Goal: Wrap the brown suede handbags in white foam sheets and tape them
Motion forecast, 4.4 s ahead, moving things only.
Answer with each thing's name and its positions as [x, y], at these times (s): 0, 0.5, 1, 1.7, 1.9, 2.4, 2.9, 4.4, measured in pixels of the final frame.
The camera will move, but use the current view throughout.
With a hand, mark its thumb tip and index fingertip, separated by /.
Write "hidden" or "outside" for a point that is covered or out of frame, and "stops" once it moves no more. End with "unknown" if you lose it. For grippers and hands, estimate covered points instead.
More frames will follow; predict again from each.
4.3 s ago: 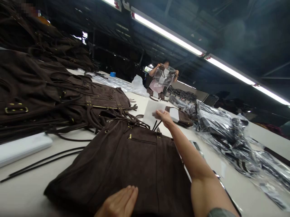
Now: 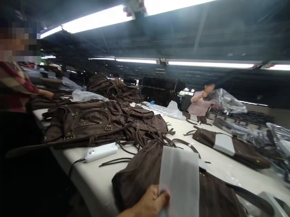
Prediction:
brown suede handbag: [174, 184] [189, 209] [184, 216] [172, 199] stops
white foam sheet: [179, 181] [184, 212] outside outside [175, 215] [177, 205] [177, 212] [174, 206]
left hand: [171, 193]/[168, 208] [185, 189]/[179, 191] [184, 184]/[179, 183] [177, 176]/[175, 176] [177, 176]/[176, 176] [177, 175]/[175, 177] [180, 174]/[176, 174] [176, 160]/[177, 160]

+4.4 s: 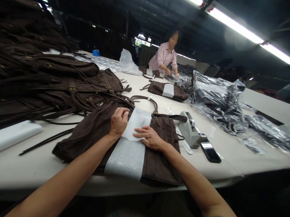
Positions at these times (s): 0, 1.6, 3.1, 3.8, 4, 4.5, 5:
piece of clear tape: hidden hidden [207, 134] [193, 146] [145, 144] [137, 144] [137, 144]
left hand: [129, 113]/[131, 113] [141, 142]/[145, 132] [142, 138]/[145, 129] [142, 139]/[146, 130] [142, 138]/[146, 129] [140, 135]/[146, 130] [142, 137]/[146, 130]

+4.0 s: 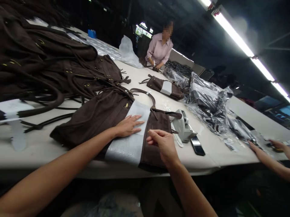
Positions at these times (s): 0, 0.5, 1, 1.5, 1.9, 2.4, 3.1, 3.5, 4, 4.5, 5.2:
piece of clear tape: [147, 134] [137, 135] [137, 134] hidden hidden hidden hidden hidden hidden hidden hidden
piece of clear tape: hidden hidden hidden hidden hidden [197, 134] [178, 136] [132, 128] [132, 131] [131, 132] hidden
left hand: [141, 129]/[144, 122] [139, 127]/[145, 122] [141, 128]/[145, 123] [141, 129]/[145, 122] [141, 129]/[143, 121] [141, 129]/[143, 121] [138, 125]/[144, 122] [140, 125]/[143, 119] [142, 123]/[143, 119] [139, 126]/[142, 119] [137, 124]/[140, 117]
right hand: [150, 130]/[149, 133] [138, 130]/[140, 131] [135, 133]/[143, 135] [175, 132]/[176, 135] [192, 126]/[192, 131] [200, 133]/[199, 137] [181, 135]/[179, 138] [133, 126]/[134, 130] [133, 130]/[132, 131] [130, 134]/[134, 136] [199, 122]/[200, 124]

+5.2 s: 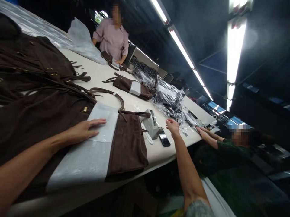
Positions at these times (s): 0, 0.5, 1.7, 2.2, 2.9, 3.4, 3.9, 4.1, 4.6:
brown suede handbag: [86, 143] [86, 143] [86, 143] [86, 143] [86, 143] [89, 141] [99, 78] [32, 77] [21, 162]
white foam sheet: [90, 148] [88, 150] [95, 145] [99, 144] [94, 147] [93, 142] [68, 96] [36, 89] [18, 165]
piece of clear tape: hidden [160, 126] [90, 137] [82, 139] hidden hidden hidden hidden hidden
left hand: [100, 132]/[106, 122] [104, 129]/[105, 123] [101, 128]/[104, 122] [99, 122]/[99, 121] [91, 122]/[94, 119] [96, 185]/[109, 153] [90, 101]/[88, 95] unknown
right hand: [164, 119]/[165, 121] [160, 123]/[162, 126] [91, 134]/[94, 137] [84, 139]/[89, 137] [121, 147]/[125, 146] [140, 147]/[136, 150] outside unknown

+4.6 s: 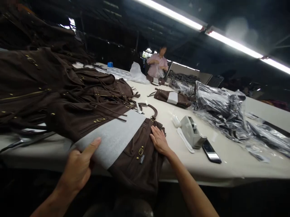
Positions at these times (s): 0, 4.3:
brown suede handbag: [113, 139] [129, 135]
white foam sheet: [114, 137] [128, 133]
left hand: [100, 139]/[98, 134] [81, 143]/[85, 144]
right hand: [151, 133]/[150, 127] [165, 107]/[166, 107]

